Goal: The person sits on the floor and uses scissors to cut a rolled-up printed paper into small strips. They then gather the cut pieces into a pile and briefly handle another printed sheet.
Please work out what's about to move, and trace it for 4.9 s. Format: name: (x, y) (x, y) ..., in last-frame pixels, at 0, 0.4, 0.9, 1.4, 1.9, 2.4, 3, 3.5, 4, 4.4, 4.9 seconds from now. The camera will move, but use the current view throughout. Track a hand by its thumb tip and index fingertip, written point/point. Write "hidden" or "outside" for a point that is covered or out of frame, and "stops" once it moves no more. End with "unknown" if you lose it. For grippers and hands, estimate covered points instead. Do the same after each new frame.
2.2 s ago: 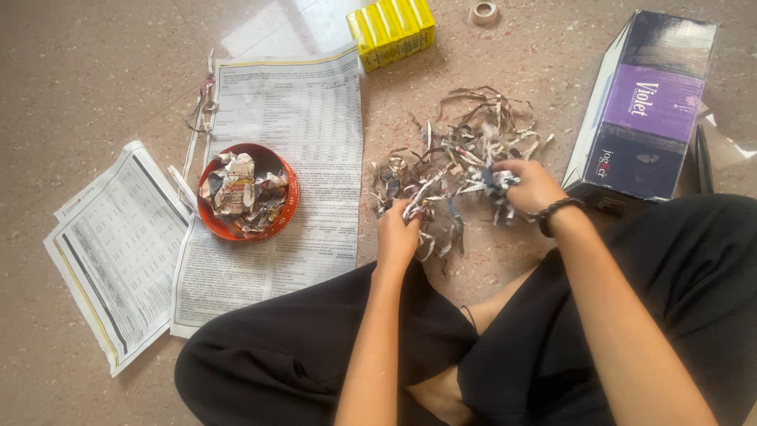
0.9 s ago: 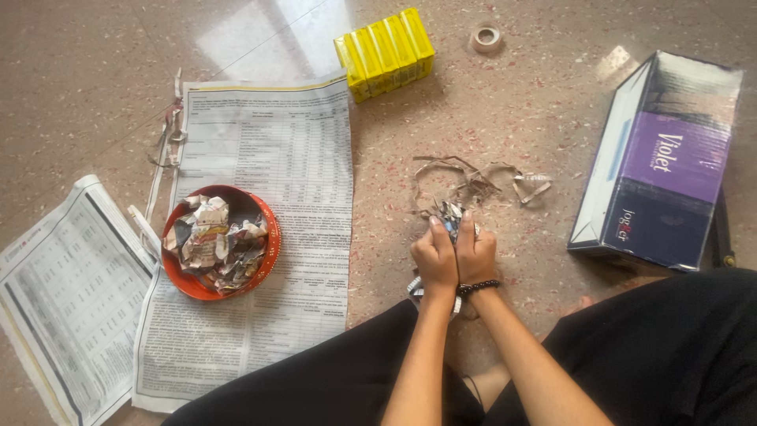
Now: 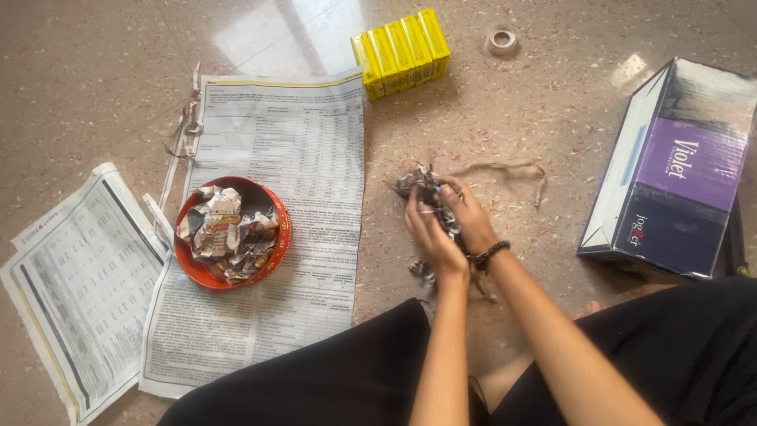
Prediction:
pile of shredded newspaper strips: (435, 201) (457, 213) (458, 224) (457, 203) (466, 238) (435, 224) (468, 245) (455, 242) (483, 234) (482, 245) (467, 224)
left hand: (423, 210)/(420, 193) (431, 196)/(451, 209) (365, 241)/(366, 230) (433, 194)/(445, 198) (412, 215)/(437, 226) (432, 227)/(430, 221) (430, 227)/(445, 227) (430, 223)/(439, 222) (464, 209)/(483, 237) (382, 231)/(403, 231) (457, 212)/(463, 215)
right hand: (450, 191)/(436, 186) (458, 186)/(455, 212) (541, 137)/(522, 134) (459, 187)/(452, 204) (543, 175)/(502, 213) (450, 224)/(443, 220) (491, 219)/(483, 240) (465, 210)/(461, 210) (490, 201)/(480, 236) (562, 196)/(536, 194) (481, 203)/(469, 219)

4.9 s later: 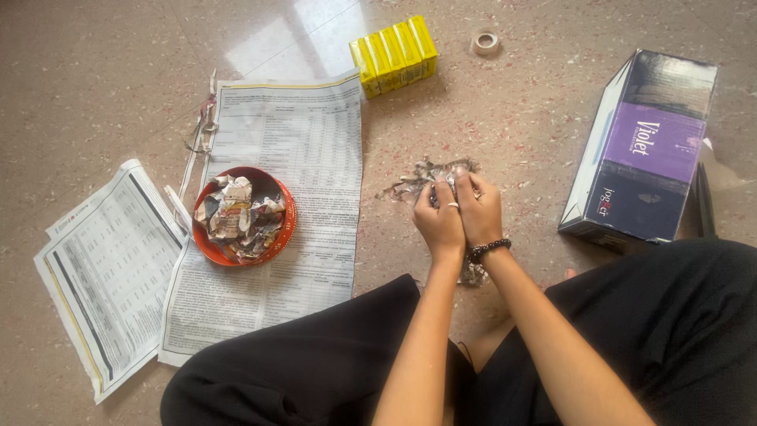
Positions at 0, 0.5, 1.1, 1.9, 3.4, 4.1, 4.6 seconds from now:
pile of shredded newspaper strips: (450, 192) (453, 211) (452, 204) (446, 188) (459, 194) stops
colorful printed newspaper piece: (265, 219) (265, 219) (265, 219) (265, 219) (329, 219) (435, 219) (421, 250)
left hand: (440, 180)/(448, 186) (389, 181)/(410, 190) (418, 240)/(410, 220) (430, 170)/(446, 176) (307, 219)/(305, 211) (337, 217)/(343, 229) (336, 218)/(331, 207)
right hand: (462, 173)/(454, 190) (494, 163)/(482, 150) (475, 234)/(459, 205) (447, 158)/(443, 184) (458, 229)/(449, 206) (492, 220)/(491, 204) (490, 210)/(485, 222)

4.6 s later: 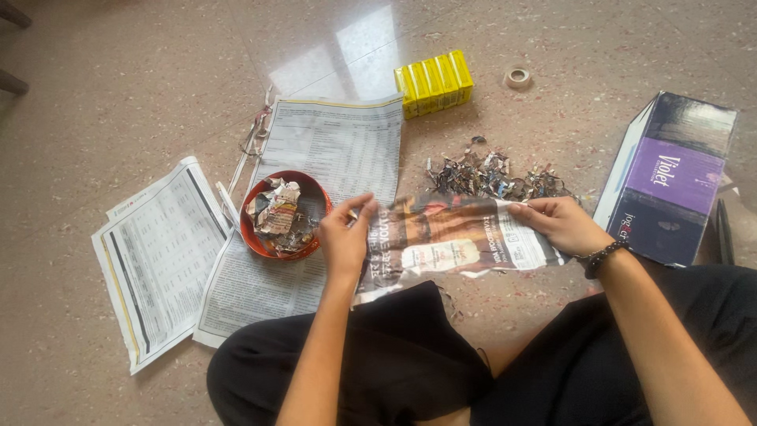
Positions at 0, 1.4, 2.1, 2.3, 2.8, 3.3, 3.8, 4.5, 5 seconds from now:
colorful printed newspaper piece: (450, 240) (440, 250) (482, 329) (475, 327) (470, 312) (462, 316) (467, 320) (478, 309) (467, 314)
left hand: (376, 203)/(371, 195) (376, 231)/(336, 220) (451, 280)/(455, 272) (464, 281)/(466, 265) (465, 251)/(473, 243) (463, 258)/(470, 248) (464, 246)/(470, 246) (465, 248)/(468, 236) (458, 245)/(459, 235)
right hand: (513, 211)/(507, 224) (493, 231)/(490, 229) (502, 230)/(493, 174) (496, 254)/(479, 245) (493, 252)/(479, 243) (485, 256)/(479, 249) (488, 253)/(478, 253) (491, 251)/(479, 233) (485, 250)/(475, 237)

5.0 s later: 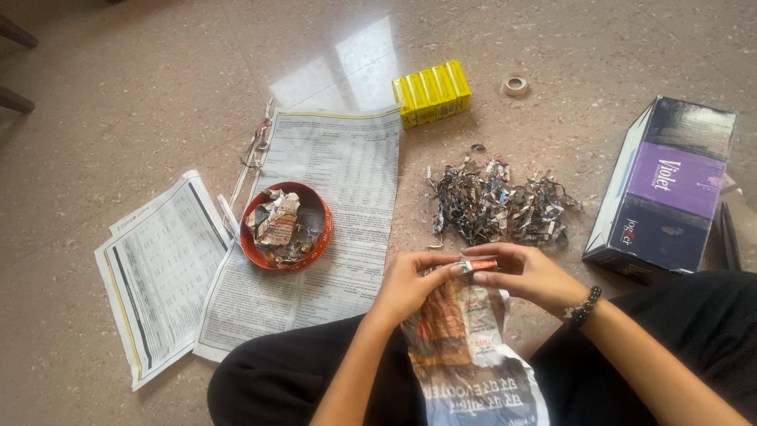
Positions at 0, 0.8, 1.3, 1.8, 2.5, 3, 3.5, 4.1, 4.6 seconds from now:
colorful printed newspaper piece: (468, 341) (477, 351) (476, 335) (472, 326) (469, 331) (470, 311) (470, 311) (456, 300) (461, 287)
left hand: (458, 271)/(459, 259) (465, 275)/(469, 262) (463, 270)/(466, 255) (456, 284)/(463, 255) (447, 275)/(450, 274) (441, 287)/(448, 268) (457, 282)/(459, 256) (442, 275)/(470, 254) (454, 282)/(455, 257)
right hand: (486, 274)/(475, 260) (487, 275)/(473, 262) (489, 269)/(477, 254) (484, 278)/(469, 248) (492, 273)/(479, 263) (492, 270)/(483, 261) (487, 275)/(471, 259) (495, 256)/(474, 251) (489, 267)/(477, 256)

